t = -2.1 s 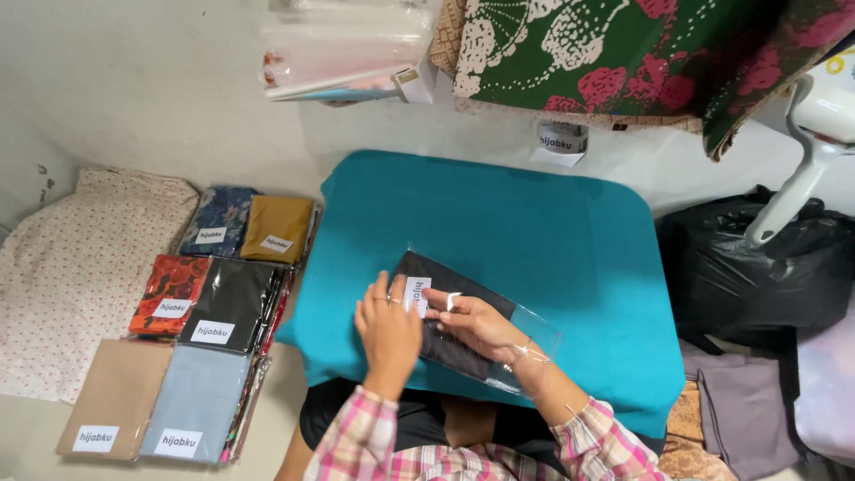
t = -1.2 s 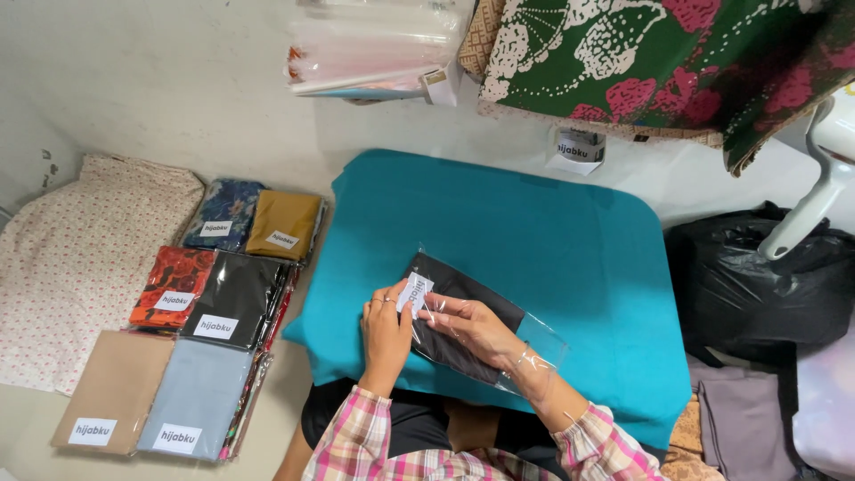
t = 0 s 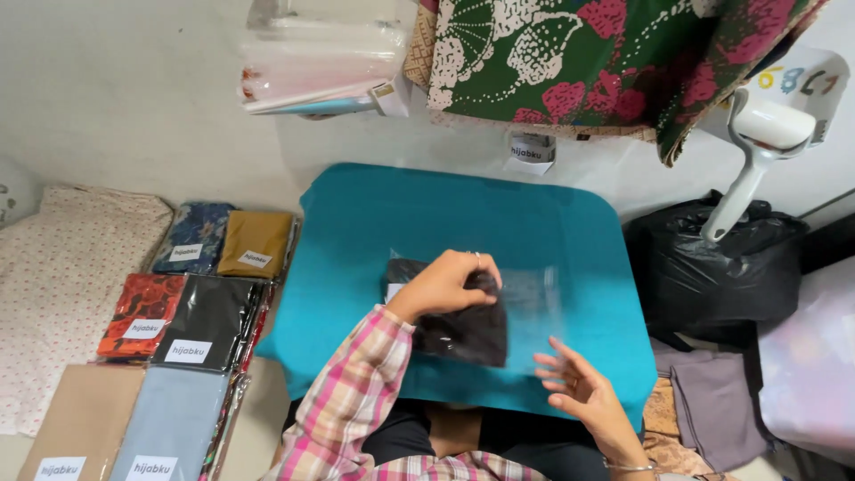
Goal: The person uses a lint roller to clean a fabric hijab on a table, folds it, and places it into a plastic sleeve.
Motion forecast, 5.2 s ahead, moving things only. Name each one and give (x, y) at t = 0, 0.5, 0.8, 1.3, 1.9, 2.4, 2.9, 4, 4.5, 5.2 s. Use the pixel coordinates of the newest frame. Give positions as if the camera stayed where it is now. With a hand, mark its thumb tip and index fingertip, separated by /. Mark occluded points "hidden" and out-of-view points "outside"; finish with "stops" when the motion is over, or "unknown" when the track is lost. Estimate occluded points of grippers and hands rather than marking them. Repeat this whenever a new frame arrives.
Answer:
black hijab in clear plastic sleeve with label: (457, 315) (495, 299) (489, 304) (522, 232) (463, 288) (465, 291) (460, 287) (464, 289) (460, 290) (479, 277)
left hand: (494, 301)/(498, 290) (480, 277)/(477, 262) (455, 261)/(462, 262) (471, 222)/(472, 216) (418, 353)/(419, 351) (431, 311)/(420, 324) (427, 314)/(415, 306) (462, 308)/(446, 271) (444, 327)/(449, 322) (436, 276)/(441, 262)
right hand: (550, 393)/(553, 339) (566, 286)/(557, 273) (555, 294)/(563, 289) (585, 239)/(590, 236) (505, 370)/(501, 364) (505, 323)/(508, 313) (430, 276)/(434, 246) (435, 281)/(435, 248) (477, 327)/(476, 291) (511, 293)/(516, 278)

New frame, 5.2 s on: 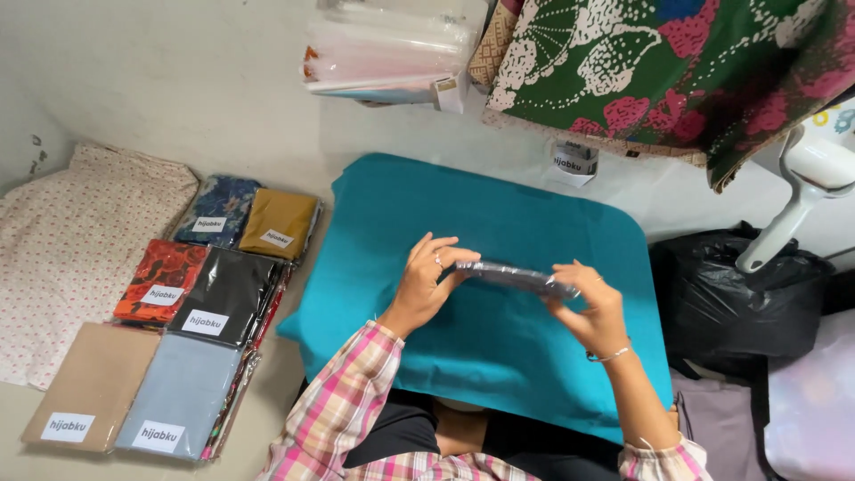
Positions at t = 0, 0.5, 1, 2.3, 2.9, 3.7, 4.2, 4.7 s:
black hijab in clear plastic sleeve with label: (514, 278) (469, 318) (473, 311) (472, 316) (163, 394) (238, 303) (243, 296) (222, 302)
left hand: (471, 272)/(478, 259) (450, 271)/(424, 246) (470, 290)/(462, 258) (458, 282)/(443, 261) (145, 379)/(124, 379) (226, 266)/(215, 264) (218, 266)/(190, 266) (385, 305)/(381, 283)
right hand: (543, 297)/(551, 283) (510, 286)/(527, 260) (474, 305)/(476, 274) (502, 299)/(507, 275) (525, 294)/(518, 284) (524, 294)/(520, 286) (529, 296)/(523, 288) (482, 290)/(475, 282)

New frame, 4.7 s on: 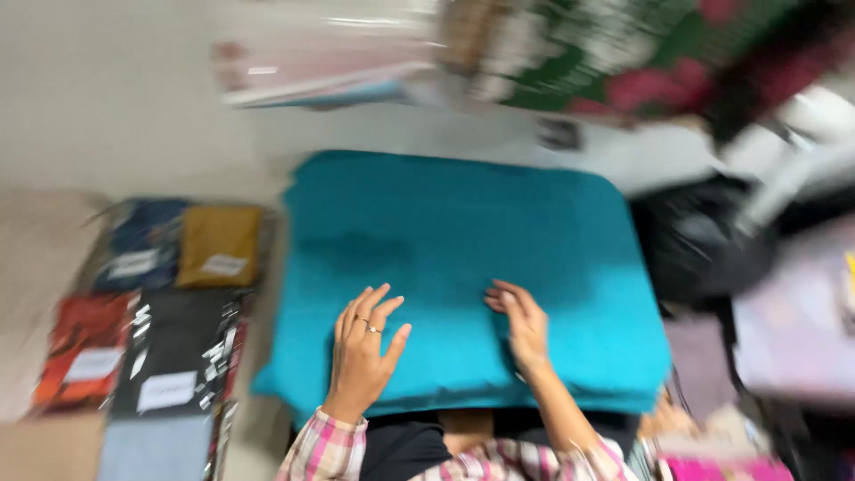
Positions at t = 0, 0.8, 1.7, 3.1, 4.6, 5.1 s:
brown and orange patterned hijab: hidden (684, 408) (678, 428) (560, 412) outside (818, 152)
left hand: (406, 327)/(400, 301) (469, 330)/(460, 291) (469, 332)/(463, 293) (533, 403)/(523, 411) (482, 361)/(499, 372) outside
right hand: (505, 294)/(495, 284) (677, 433)/(677, 422) (692, 460)/(704, 468) (608, 393)/(592, 375) unknown

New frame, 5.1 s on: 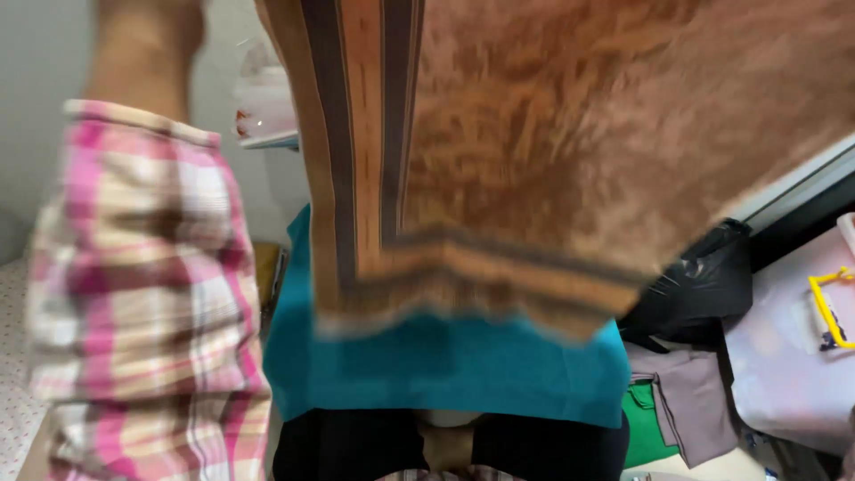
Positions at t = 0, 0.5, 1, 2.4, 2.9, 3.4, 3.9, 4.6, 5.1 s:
brown and orange patterned hijab: (534, 147) (489, 301) (449, 323) (441, 301) (440, 316) stops
white and grey lint roller: (686, 175) (686, 175) (686, 175) (686, 175) (686, 175) (529, 238) (383, 296) (355, 275) (386, 286)
left hand: outside (206, 401)/(232, 404) (276, 439)/(284, 451) (384, 264)/(371, 242) (385, 265)/(368, 241) (378, 286)/(359, 263) (321, 282)/(319, 261) (319, 283)/(316, 261) (366, 283)/(361, 263)

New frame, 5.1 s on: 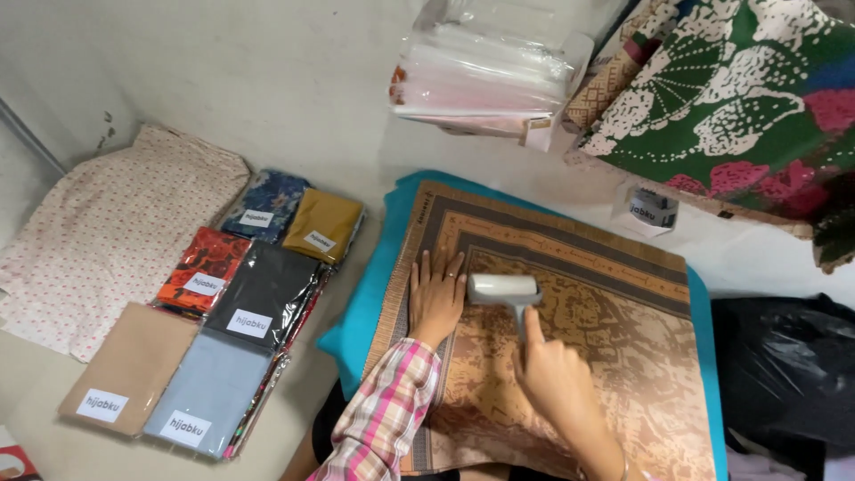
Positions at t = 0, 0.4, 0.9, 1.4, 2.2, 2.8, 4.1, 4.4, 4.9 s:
white and grey lint roller: (512, 302) (551, 283) (620, 302) (673, 302) (452, 276) (613, 399) (668, 279) (650, 399) (563, 258)
left hand: (463, 276)/(461, 253) (482, 295)/(461, 256) (484, 299)/(459, 254) (483, 298)/(459, 254) (395, 286)/(396, 255) (458, 304)/(444, 268) (456, 305)/(443, 270) (456, 305)/(442, 268) (446, 298)/(432, 267)
right hand: (525, 347)/(530, 306) (545, 324)/(558, 294) (613, 338)/(627, 335) (670, 337)/(691, 316) (508, 310)/(481, 279) outside/(655, 429) (670, 318)/(690, 293) (679, 458)/(684, 412) (573, 297)/(579, 268)

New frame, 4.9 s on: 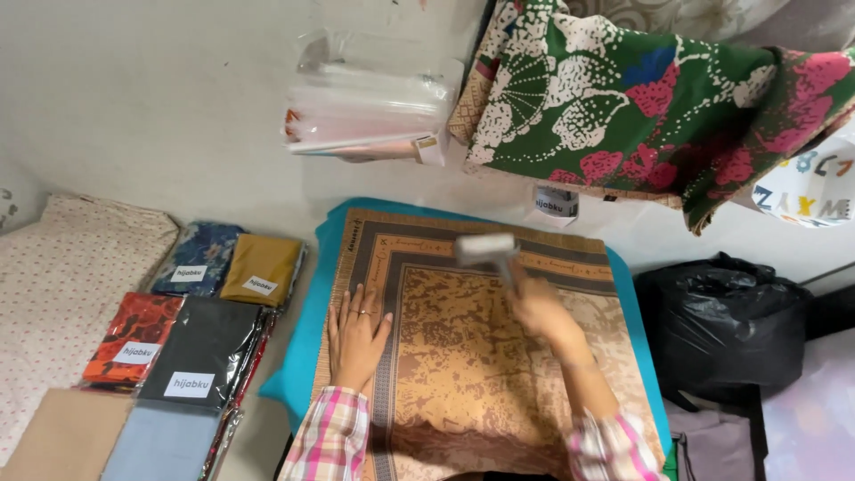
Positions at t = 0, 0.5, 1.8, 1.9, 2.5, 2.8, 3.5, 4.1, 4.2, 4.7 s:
brown and orange patterned hijab: (481, 350) (481, 350) (481, 350) (481, 350) (481, 350) (481, 350) (481, 350) (487, 338) (485, 336) (490, 331)
white and grey lint roller: (496, 259) (377, 238) (602, 271) (603, 271) (826, 304) (794, 204) (776, 229) stops
left hand: (391, 317)/(374, 289) (360, 307)/(347, 282) (403, 321)/(383, 288) (402, 321)/(383, 288) (356, 364)/(338, 333) (324, 431)/(285, 422) (291, 419)/(276, 400) (364, 265)/(336, 254) (357, 257)/(331, 247) (364, 231)/(356, 228)
right hand: (506, 294)/(508, 266) (389, 275)/(394, 252) (601, 309)/(618, 285) (602, 306)/(617, 280) (815, 386)/(854, 351) (777, 253)/(803, 225) (668, 353)/(668, 334) (598, 266)/(606, 263) (592, 264)/(602, 260) (608, 254)/(608, 248)

